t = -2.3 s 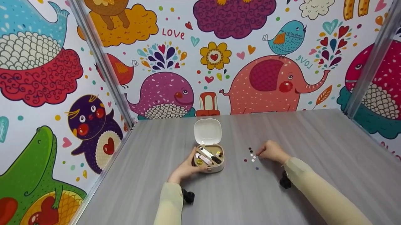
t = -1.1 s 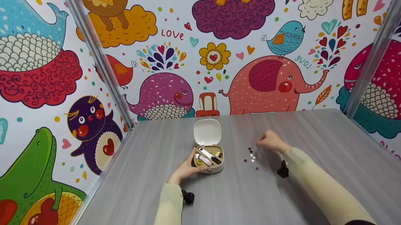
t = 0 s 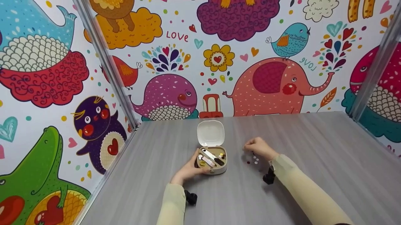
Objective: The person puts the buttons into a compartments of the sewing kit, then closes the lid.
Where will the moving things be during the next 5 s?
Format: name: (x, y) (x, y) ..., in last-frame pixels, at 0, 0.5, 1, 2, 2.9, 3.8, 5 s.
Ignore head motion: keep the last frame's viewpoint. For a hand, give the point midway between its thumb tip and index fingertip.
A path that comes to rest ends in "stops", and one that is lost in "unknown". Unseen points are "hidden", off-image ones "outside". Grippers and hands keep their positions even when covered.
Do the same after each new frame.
small gray button: (244, 149) (234, 150) (232, 153) (228, 150) (220, 152) hidden hidden
right hand: (244, 152) (234, 154) (232, 156) (227, 153) (219, 156) (218, 156) (252, 152)

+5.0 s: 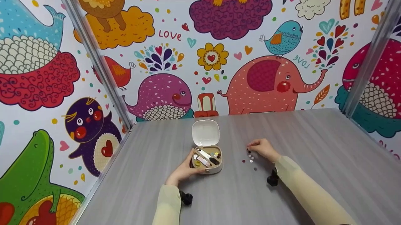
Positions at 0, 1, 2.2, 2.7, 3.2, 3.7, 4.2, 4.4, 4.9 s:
small white button: (250, 156) (249, 155) (250, 152) (251, 147) (249, 143) (245, 144) (237, 148) (233, 148) (224, 149)
right hand: (247, 150) (249, 158) (251, 155) (251, 150) (250, 145) (246, 145) (237, 150) (232, 150) (225, 152)

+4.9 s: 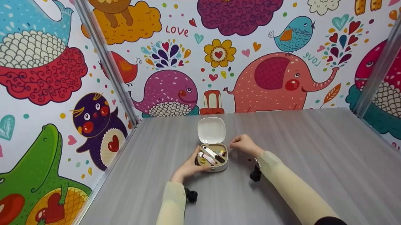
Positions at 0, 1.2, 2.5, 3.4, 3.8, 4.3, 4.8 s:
small white button: (230, 147) (220, 149) hidden hidden hidden hidden hidden
right hand: (230, 150) (220, 151) (240, 143) (253, 149) (254, 150) (256, 150) (257, 144)

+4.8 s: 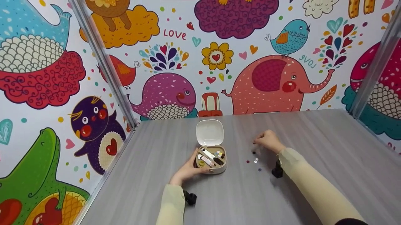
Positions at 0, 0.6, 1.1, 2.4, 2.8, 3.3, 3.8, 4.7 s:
dark brown button: (254, 143) (251, 143) (241, 147) (222, 148) (222, 151) hidden hidden hidden
right hand: (255, 145) (254, 147) (243, 150) (223, 152) (221, 153) (228, 149) (251, 148) (253, 155)

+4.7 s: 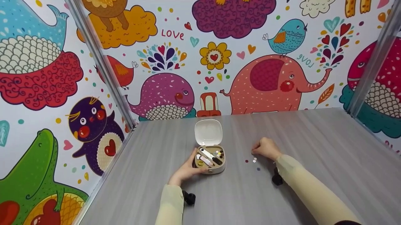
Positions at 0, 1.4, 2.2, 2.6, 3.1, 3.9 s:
small black button: (253, 153) (251, 142) (237, 147) (228, 146) (221, 146) (219, 150)
right hand: (252, 155) (253, 145) (239, 149) (228, 148) (221, 149) (219, 151)

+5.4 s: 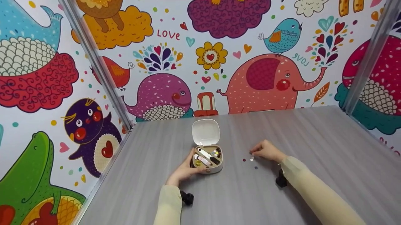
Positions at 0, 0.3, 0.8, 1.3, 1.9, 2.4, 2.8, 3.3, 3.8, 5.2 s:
small white button: (253, 157) (253, 157) (252, 157) (254, 157) (253, 147) (249, 144) (243, 147) (233, 148) (220, 147) (212, 149)
right hand: (250, 156) (251, 159) (252, 160) (254, 160) (254, 151) (249, 147) (244, 150) (234, 151) (221, 150) (212, 153)

